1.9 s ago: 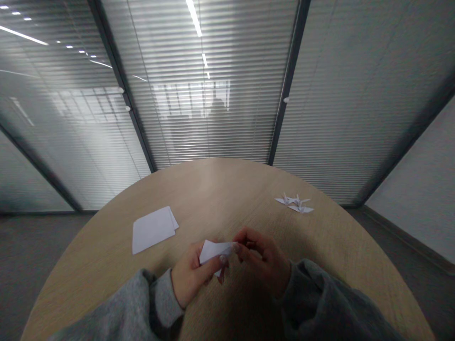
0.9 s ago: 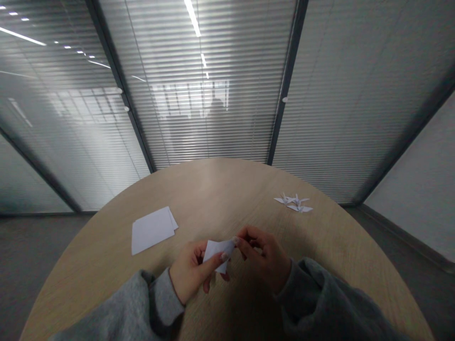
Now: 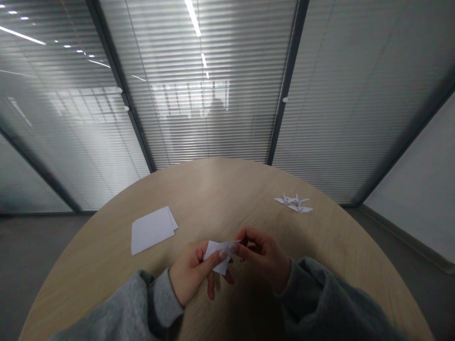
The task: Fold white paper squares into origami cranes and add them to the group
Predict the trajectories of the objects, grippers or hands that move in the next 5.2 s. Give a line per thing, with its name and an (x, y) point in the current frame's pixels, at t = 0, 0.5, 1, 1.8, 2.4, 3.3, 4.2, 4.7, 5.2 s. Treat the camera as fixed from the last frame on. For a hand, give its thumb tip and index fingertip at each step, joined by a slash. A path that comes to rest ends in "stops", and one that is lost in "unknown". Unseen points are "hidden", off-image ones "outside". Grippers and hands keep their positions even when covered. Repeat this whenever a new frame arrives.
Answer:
partly folded white origami paper: (220, 254) (222, 256) (222, 250) (226, 253) (224, 245) (228, 253) (225, 253) (226, 257) (228, 257)
left hand: (229, 250)/(230, 264) (231, 251)/(232, 267) (224, 242)/(233, 264) (227, 247)/(236, 274) (220, 242)/(220, 258) (229, 253)/(220, 267) (226, 249)/(225, 263) (220, 245)/(214, 253) (220, 243)/(212, 255)
right hand: (228, 244)/(235, 252) (233, 239)/(238, 254) (237, 232)/(237, 248) (230, 241)/(239, 252) (229, 243)/(235, 250) (230, 244)/(240, 251) (226, 247)/(236, 252) (225, 248)/(233, 255) (227, 243)/(236, 253)

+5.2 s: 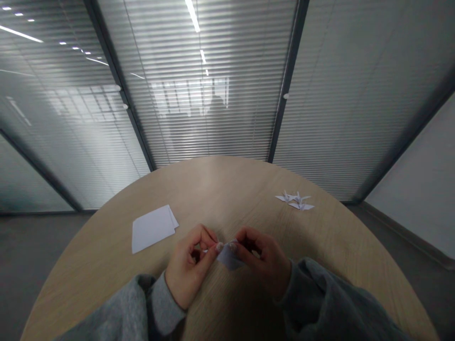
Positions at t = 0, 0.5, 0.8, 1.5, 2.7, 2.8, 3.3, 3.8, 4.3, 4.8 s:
partly folded white origami paper: (229, 256) (230, 255) (228, 253) (226, 248) (231, 235) (231, 235) (229, 242) (225, 246) (225, 243) (225, 237)
left hand: (221, 242)/(213, 255) (224, 243)/(219, 246) (222, 242)/(215, 253) (217, 238)/(208, 252) (216, 232)/(221, 245) (215, 231)/(220, 245) (222, 241)/(222, 250) (222, 240)/(221, 251) (220, 238)/(220, 247) (217, 238)/(219, 242)
right hand: (228, 242)/(237, 252) (230, 242)/(237, 250) (228, 243)/(234, 251) (232, 236)/(239, 253) (243, 228)/(237, 242) (242, 227)/(236, 243) (237, 232)/(233, 256) (231, 240)/(229, 251) (228, 242)/(233, 249) (241, 230)/(239, 248)

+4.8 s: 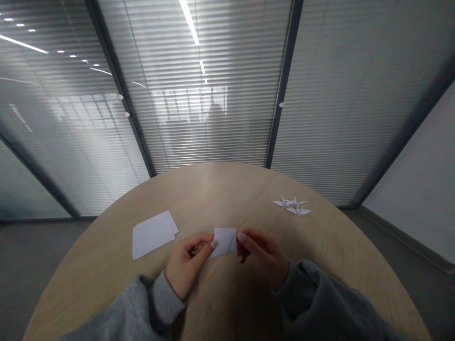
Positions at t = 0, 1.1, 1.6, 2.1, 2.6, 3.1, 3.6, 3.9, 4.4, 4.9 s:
partly folded white origami paper: (225, 242) (228, 245) (228, 245) (228, 246) (228, 247) (230, 246) (231, 248) stops
left hand: (217, 242)/(218, 246) (219, 245)/(222, 249) (219, 246)/(220, 252) (219, 246)/(221, 251) (220, 248)/(222, 244) (216, 242)/(219, 229) (220, 249)/(226, 243) (220, 250)/(227, 245) (227, 258)/(230, 249) (230, 257)/(223, 249)
right hand: (240, 234)/(238, 252) (242, 234)/(238, 253) (241, 233)/(239, 254) (241, 233)/(239, 253) (230, 248)/(229, 246) (239, 246)/(234, 246) (236, 250)/(231, 247) (234, 244)/(232, 246) (232, 249)/(236, 249) (231, 250)/(235, 252)

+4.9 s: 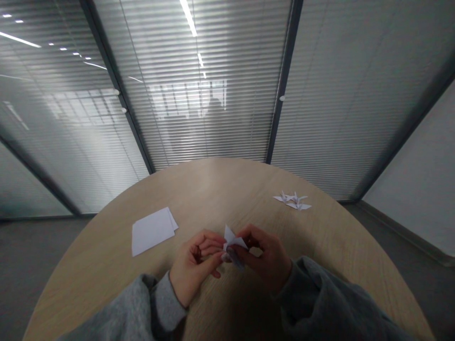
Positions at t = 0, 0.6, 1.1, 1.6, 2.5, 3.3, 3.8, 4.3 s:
partly folded white origami paper: (233, 245) (229, 243) (225, 240) (224, 240) (224, 240) (221, 238) stops
left hand: (230, 253)/(223, 245) (230, 251)/(223, 254) (228, 244)/(218, 251) (227, 242)/(216, 250) (228, 246)/(221, 255) (225, 243)/(215, 256) stops
right hand: (230, 246)/(235, 248) (229, 252)/(233, 242) (227, 255)/(230, 235) (225, 254)/(227, 231) (227, 251)/(228, 231) (228, 249)/(227, 256) (225, 254)/(231, 259) (228, 247)/(224, 258)

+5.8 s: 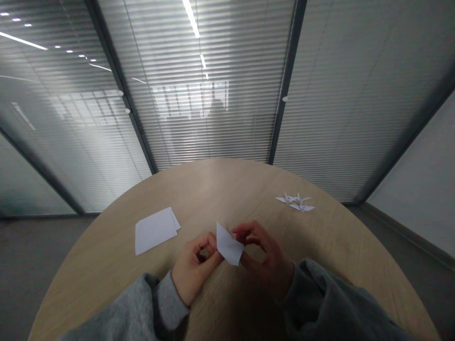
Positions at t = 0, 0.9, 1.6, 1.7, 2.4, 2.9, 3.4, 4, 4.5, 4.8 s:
partly folded white origami paper: (228, 245) (234, 256) (236, 260) (237, 261) (240, 264) (237, 264) (236, 258) (237, 259) stops
left hand: (229, 249)/(218, 260) (231, 257)/(226, 267) (230, 252)/(225, 268) (230, 252)/(225, 270) (230, 257)/(223, 274) (230, 254)/(224, 277) (231, 252)/(227, 247) (233, 257)/(227, 267) (233, 254)/(224, 263) (235, 256)/(226, 266)
right hand: (236, 250)/(233, 236) (235, 253)/(230, 251) (236, 255)/(231, 254) (236, 256)/(232, 255) (238, 257)/(232, 256) (240, 259)/(231, 259) (241, 247)/(233, 250) (240, 246)/(236, 252) (235, 253)/(232, 250) (235, 249)/(235, 255)

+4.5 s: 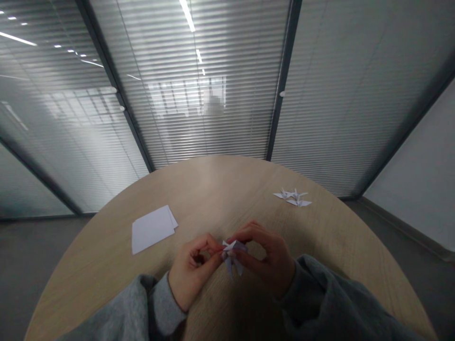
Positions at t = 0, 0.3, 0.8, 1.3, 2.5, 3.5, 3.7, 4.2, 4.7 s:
partly folded white origami paper: (232, 255) (234, 258) (233, 258) (235, 260) (237, 262) (228, 246) stops
left hand: (230, 250)/(221, 259) (232, 252)/(223, 263) (230, 251)/(222, 263) (229, 252)/(225, 266) (231, 255)/(225, 267) (218, 245)/(220, 252) (218, 246)/(221, 251) (218, 247)/(217, 249) (218, 245)/(219, 236)
right hand: (231, 249)/(229, 247) (231, 245)/(232, 251) (231, 244)/(230, 249) (233, 242)/(235, 251) (233, 239)/(235, 255) (231, 240)/(233, 246) (231, 243)/(231, 247) (230, 245)/(231, 247) (231, 244)/(232, 239)

